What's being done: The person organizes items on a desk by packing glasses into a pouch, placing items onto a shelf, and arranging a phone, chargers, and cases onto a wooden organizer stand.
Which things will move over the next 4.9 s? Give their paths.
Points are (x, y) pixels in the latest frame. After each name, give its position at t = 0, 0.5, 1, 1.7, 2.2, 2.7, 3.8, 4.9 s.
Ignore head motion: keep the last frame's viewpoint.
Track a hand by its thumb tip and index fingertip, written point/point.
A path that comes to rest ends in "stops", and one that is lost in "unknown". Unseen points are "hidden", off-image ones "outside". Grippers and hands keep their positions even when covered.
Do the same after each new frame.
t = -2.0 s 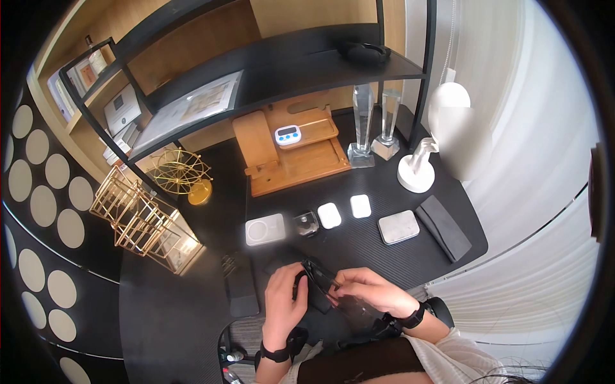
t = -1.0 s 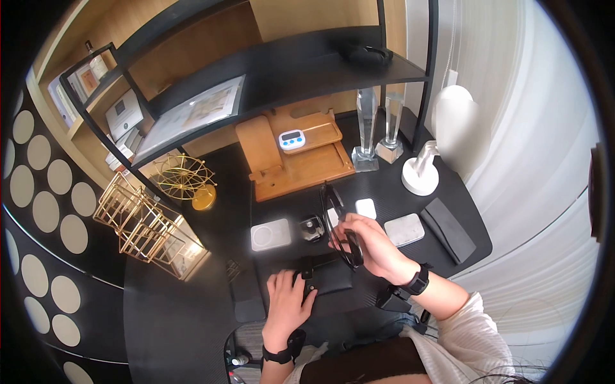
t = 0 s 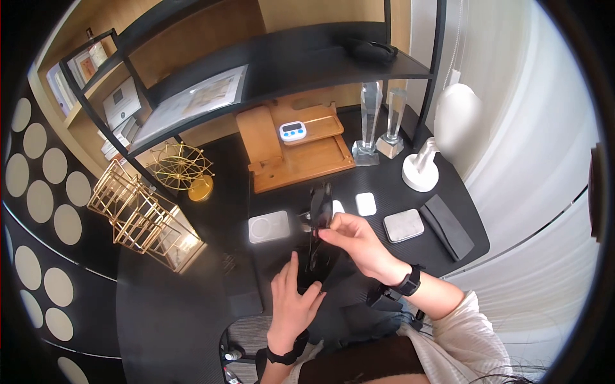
dark sunglasses: (320, 226) (308, 254) (309, 268) (308, 273) (306, 273) hidden hidden hidden
black glasses pouch: (313, 269) (305, 270) (302, 273) (302, 277) (301, 277) (305, 274) (288, 275) (307, 273)
left hand: (322, 294)/(316, 284) (320, 293)/(314, 281) (321, 293)/(317, 285) (321, 292)/(319, 282) (322, 290)/(319, 280) (319, 290)/(314, 278) (307, 294)/(271, 272) (333, 297)/(300, 269)
right hand: (322, 233)/(332, 239) (325, 258)/(325, 249) (331, 268)/(331, 262) (320, 268)/(319, 264) (320, 275)/(321, 267) (323, 262)/(321, 247) (338, 306)/(327, 272) (325, 294)/(317, 283)

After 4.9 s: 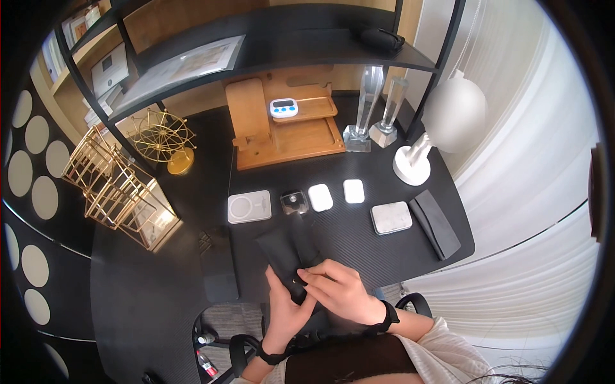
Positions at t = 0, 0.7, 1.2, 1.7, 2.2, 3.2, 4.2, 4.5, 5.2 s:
black glasses pouch: (291, 261) (294, 260) (297, 261) (289, 256) (294, 194) (260, 43) stops
black smartphone: (219, 269) (219, 269) (219, 269) (219, 269) (219, 269) (221, 262) (250, 186) (258, 105) (250, 110)
left hand: (315, 287)/(282, 255) (312, 296)/(278, 257) (306, 290)/(284, 254) (285, 282)/(268, 256) (261, 291)/(260, 268) (246, 284)/(200, 268) (278, 245)/(222, 216) (243, 270)/(226, 256) (231, 274)/(220, 263)
right hand: (308, 284)/(301, 273) (307, 299)/(298, 279) (325, 287)/(313, 280) (310, 305)/(297, 281) (336, 233)/(307, 215) (277, 222)/(263, 195) (264, 200)/(271, 206) (275, 109)/(281, 106) (253, 103)/(262, 109)

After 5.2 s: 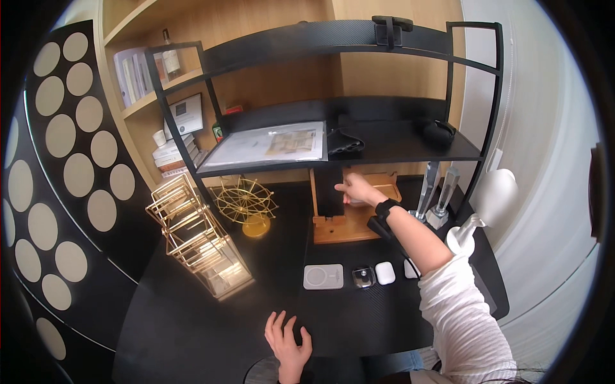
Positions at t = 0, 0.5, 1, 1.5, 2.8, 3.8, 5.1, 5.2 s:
white magnetic power bank: (323, 276) (323, 276) (319, 277) (332, 257) (373, 205) (356, 193) (328, 233) (328, 232)
right hand: (333, 186)/(340, 192) (333, 185)/(345, 182) (325, 294)/(319, 268) (345, 271)/(334, 247) (380, 221)/(375, 192) (361, 202)/(360, 188) (336, 239)/(334, 232) (335, 237)/(335, 232)

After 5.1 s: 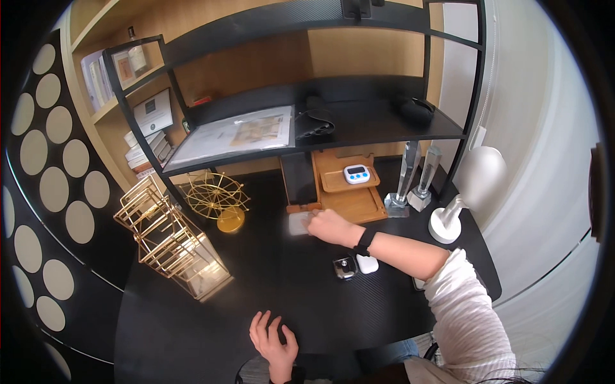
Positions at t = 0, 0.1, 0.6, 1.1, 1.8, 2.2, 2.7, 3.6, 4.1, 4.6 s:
glossy black earbud case: (345, 267) (345, 267) (344, 268) (349, 244) (334, 208) stops
rounded white earbud case: (367, 263) (367, 263) (367, 263) (367, 263) (367, 263) (367, 263) (361, 223) (353, 206) stops
small white earbud case: (398, 254) (398, 254) (398, 254) (398, 254) (398, 254) (398, 254) (398, 254) (395, 253) (373, 208) (369, 205)
right hand: (312, 228)/(310, 221) (311, 227)/(311, 221) (356, 286)/(336, 256) (357, 256)/(345, 235) (339, 219)/(330, 203) (358, 249)/(353, 228) (366, 234)/(362, 214) (398, 269)/(394, 247) (378, 218)/(371, 200) (366, 206)/(366, 195)

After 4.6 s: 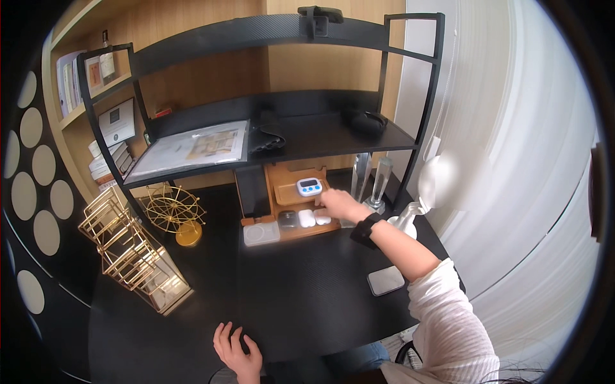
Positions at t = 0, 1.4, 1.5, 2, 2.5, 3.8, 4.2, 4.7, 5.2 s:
silver metal tin: (385, 280) (383, 281) (381, 281) (324, 198) (314, 187) (318, 190) stops
gray glasses case: (419, 261) (419, 261) (419, 261) (419, 261) (419, 261) (420, 276) (336, 144) (294, 124) (297, 127)
white and blue digital timer: (308, 187) (289, 189) stops
right hand: (319, 217)/(319, 206) (391, 290)/(382, 264) (389, 293)/(380, 268) (322, 211)/(336, 194) (305, 193)/(317, 188) (424, 296)/(430, 264) (346, 170)/(345, 138) (292, 127)/(296, 123) (303, 138)/(302, 126)

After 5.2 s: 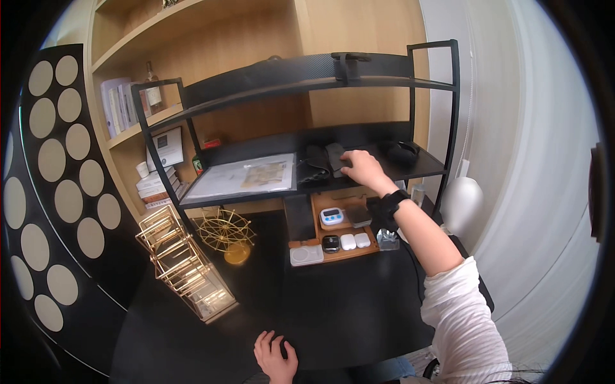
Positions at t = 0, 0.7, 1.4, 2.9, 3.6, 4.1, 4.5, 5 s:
left hand: (287, 341)/(282, 335) (293, 343)/(284, 337) (288, 344)/(286, 341) (295, 363)/(291, 351) (272, 376)/(271, 368) outside outside outside
right hand: (344, 170)/(343, 159) (397, 305)/(399, 291) (414, 324)/(416, 312) (522, 281)/(499, 228) (487, 284)/(470, 226) (382, 340)/(377, 336) (384, 338)/(380, 336) (386, 345)/(380, 342)

